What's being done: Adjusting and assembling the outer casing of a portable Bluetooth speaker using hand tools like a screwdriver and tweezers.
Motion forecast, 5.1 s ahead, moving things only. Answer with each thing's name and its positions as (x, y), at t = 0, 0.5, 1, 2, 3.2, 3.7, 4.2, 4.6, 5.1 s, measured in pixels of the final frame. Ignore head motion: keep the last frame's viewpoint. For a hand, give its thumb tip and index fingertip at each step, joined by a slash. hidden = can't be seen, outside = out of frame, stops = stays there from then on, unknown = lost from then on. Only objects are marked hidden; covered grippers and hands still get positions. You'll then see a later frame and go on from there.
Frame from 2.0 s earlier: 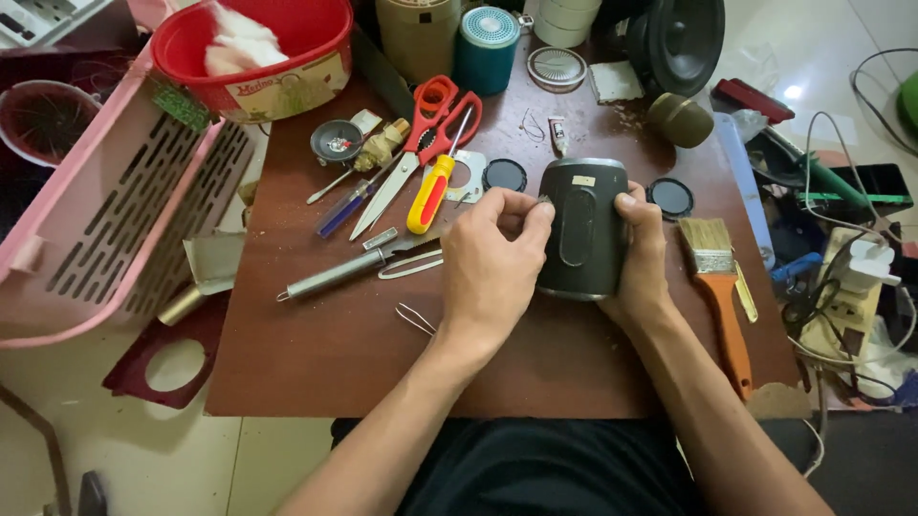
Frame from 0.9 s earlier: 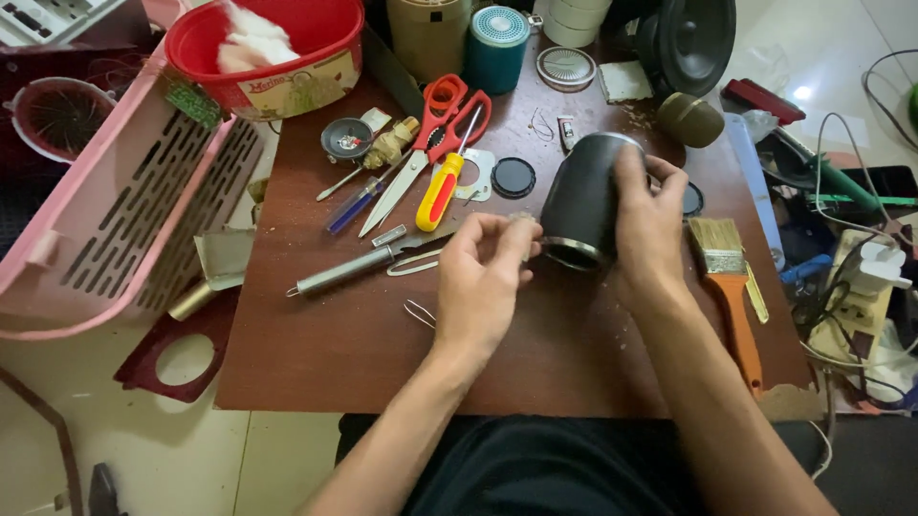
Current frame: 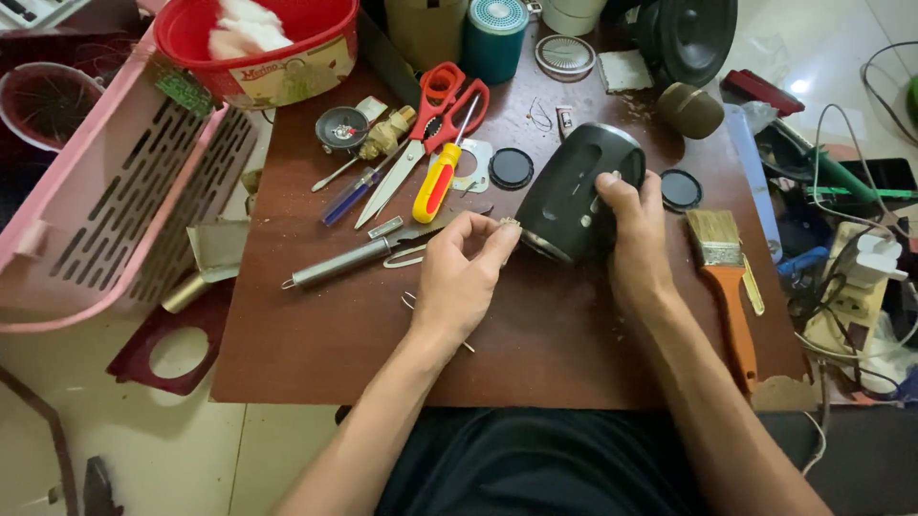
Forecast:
black portable Bluetooth speaker: (578, 193) (578, 198) (578, 215) (586, 213) (616, 215) (615, 211) (613, 211) (613, 211) (593, 210)
small metal razor blade: (509, 224) (501, 221) (530, 195) (565, 194) (595, 219) (585, 224) (583, 229) (597, 234) (547, 211)
left hand: (516, 231)/(510, 244) (510, 226)/(508, 237) (530, 199)/(534, 202) (559, 200)/(557, 203) (587, 228)/(586, 227) (580, 234)/(579, 235) (579, 239)/(577, 239) (594, 242)/(590, 243) (544, 219)/(542, 222)
right hand: (603, 165)/(615, 171) (589, 176)/(604, 169) (638, 168)/(606, 175) (633, 167)/(611, 179) (692, 176)/(650, 161) (691, 177)/(652, 167) (691, 173)/(657, 172) (694, 176)/(657, 173) (637, 168)/(625, 167)

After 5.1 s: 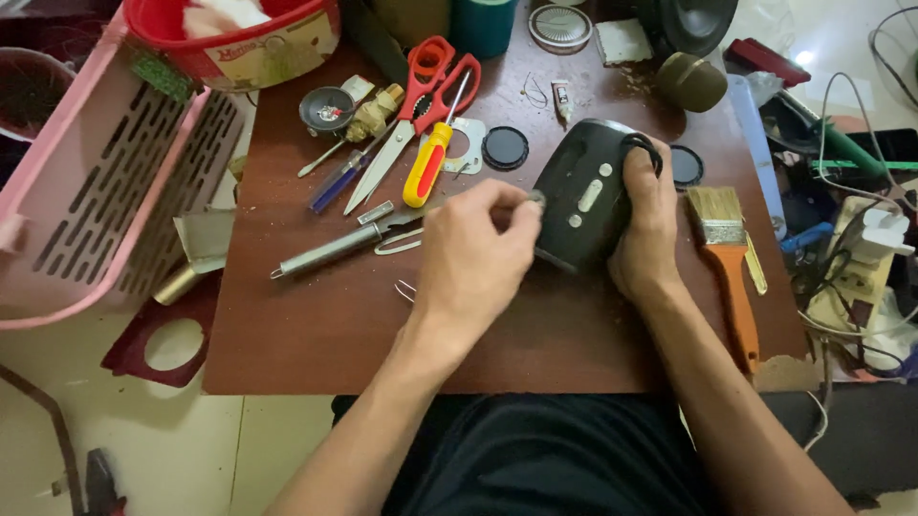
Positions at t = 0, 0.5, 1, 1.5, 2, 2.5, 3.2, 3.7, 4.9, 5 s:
black portable Bluetooth speaker: (587, 196) (571, 191) (564, 189) (593, 203) (601, 215) (556, 194) (525, 197) stops
small metal razor blade: (538, 198) (536, 206) (536, 222) (519, 209) (531, 233) (518, 216) (492, 234) (481, 225) (437, 140) (431, 157)
left hand: (535, 207)/(533, 209) (535, 216)/(533, 217) (532, 233)/(529, 233) (519, 219)/(518, 218) (527, 239)/(526, 238) (518, 220)/(523, 227) (492, 236)/(493, 245) (480, 220)/(487, 229) (426, 129)/(429, 136) (426, 140)/(433, 153)
right hand: (631, 151)/(620, 150) (613, 145)/(601, 151) (608, 139)/(600, 155) (652, 167)/(641, 133) (671, 180)/(627, 123) (606, 148)/(603, 143) (567, 161)/(558, 146) (572, 160)/(563, 145) (544, 183)/(583, 217) (554, 183)/(589, 210)

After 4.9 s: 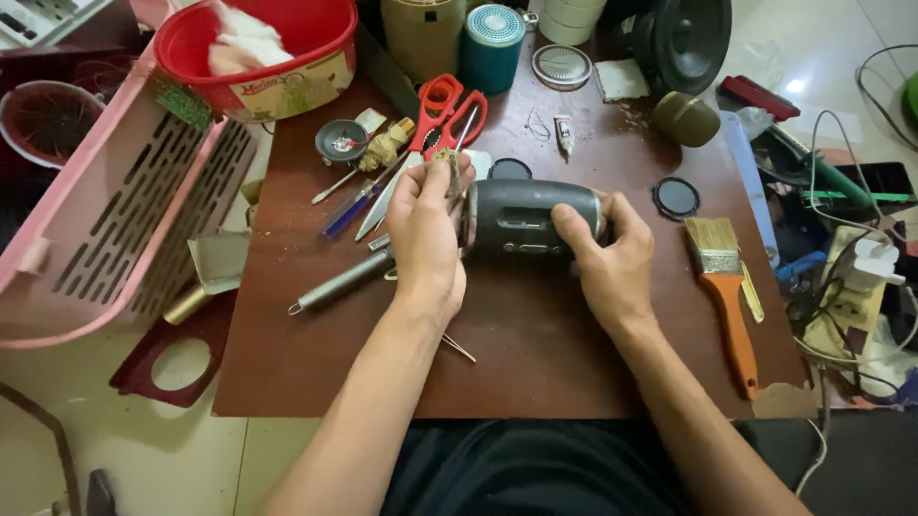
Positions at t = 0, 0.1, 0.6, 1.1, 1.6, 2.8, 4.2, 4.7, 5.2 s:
black portable Bluetooth speaker: (534, 219) (535, 222) (546, 233) (555, 229) (563, 204) (553, 208) (544, 218) (528, 232) (528, 227)
small metal razor blade: (452, 169) (446, 185) (476, 219) (478, 208) (488, 197) (488, 189) (516, 190) (478, 191) (478, 193)
left hand: (441, 159)/(444, 165) (442, 169)/(447, 181) (473, 227)/(475, 227) (473, 208)/(478, 213) (484, 191)/(488, 197) (497, 190)/(491, 189) (513, 198)/(510, 211) (478, 201)/(479, 213) (474, 198)/(477, 209)
right hand: (550, 210)/(587, 241) (560, 210)/(593, 235) (614, 193)/(594, 193) (575, 230)/(593, 182) (582, 223)/(612, 151) (542, 242)/(594, 169) (519, 263)/(579, 195) (510, 277)/(547, 208) (519, 269)/(566, 195)

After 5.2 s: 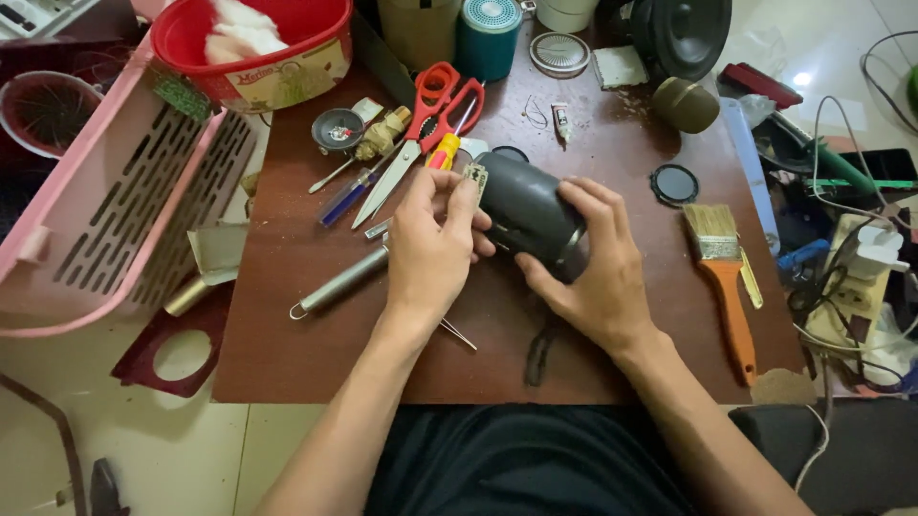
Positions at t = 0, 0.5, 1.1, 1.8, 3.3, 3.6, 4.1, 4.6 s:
black portable Bluetooth speaker: (526, 214) (531, 211) (526, 215) (525, 215) (572, 181) (569, 176) (565, 205) (561, 189)
small metal razor blade: (475, 179) (489, 174) (497, 198) (496, 197) (510, 210) (517, 190) (536, 185) (534, 172)
left hand: (470, 184)/(474, 195) (485, 186)/(487, 197) (498, 209)/(498, 221) (498, 210)/(498, 224) (511, 218)/(510, 227) (519, 197)/(521, 202) (534, 193)/(531, 201) (536, 182)/(525, 181)
right hand: (517, 256)/(565, 180) (516, 258)/(568, 182) (519, 268)/(561, 188) (518, 264)/(559, 188) (641, 178)/(633, 162) (578, 180)/(625, 153) (594, 188)/(592, 180) (569, 143)/(567, 169)

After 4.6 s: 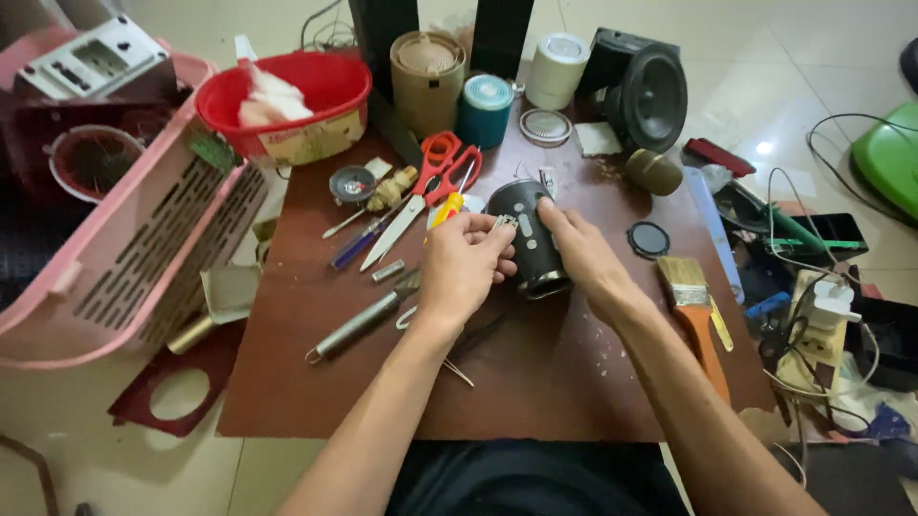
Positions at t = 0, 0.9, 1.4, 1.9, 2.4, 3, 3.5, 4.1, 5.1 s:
small metal razor blade: (506, 224) (514, 218) (509, 221) (510, 226) (513, 224) (510, 229) (510, 253) (504, 241) (509, 223)
left hand: (508, 232)/(499, 232) (509, 222)/(508, 229) (509, 226)/(506, 234) (508, 234)/(506, 242) (511, 233)/(508, 239) (503, 231)/(502, 233) (502, 250)/(500, 255) (507, 245)/(509, 243) (508, 227)/(502, 226)
right hand: (533, 200)/(534, 222) (559, 199)/(567, 176) (552, 203)/(565, 171) (555, 204)/(562, 174) (557, 206)/(557, 183) (552, 209)/(558, 182) (550, 207)/(557, 174) (549, 204)/(546, 182) (556, 205)/(551, 184)

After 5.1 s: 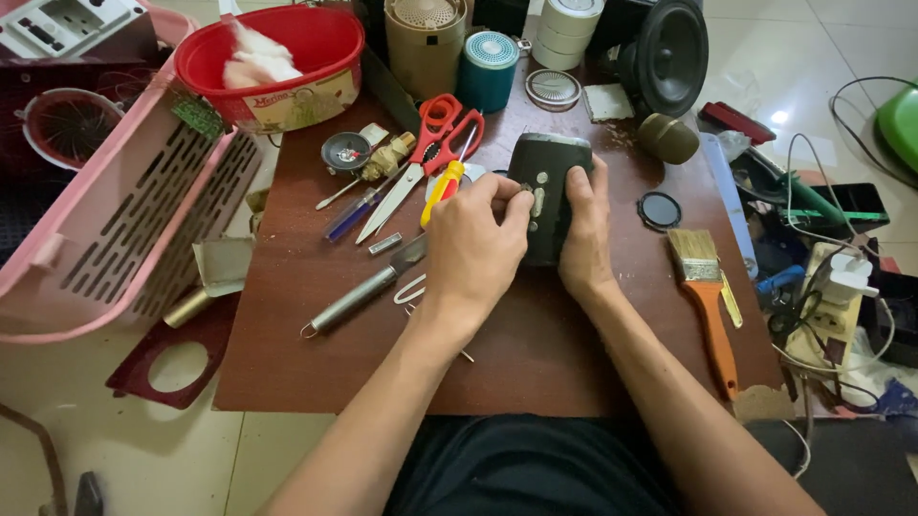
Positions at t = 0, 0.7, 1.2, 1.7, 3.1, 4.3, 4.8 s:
small metal razor blade: (526, 189) (521, 205) (519, 213) (518, 210) (524, 193) stops
left hand: (525, 194)/(519, 193) (519, 208)/(516, 217) (520, 221)/(518, 224) (525, 218)/(517, 219) (519, 196)/(521, 192) stops

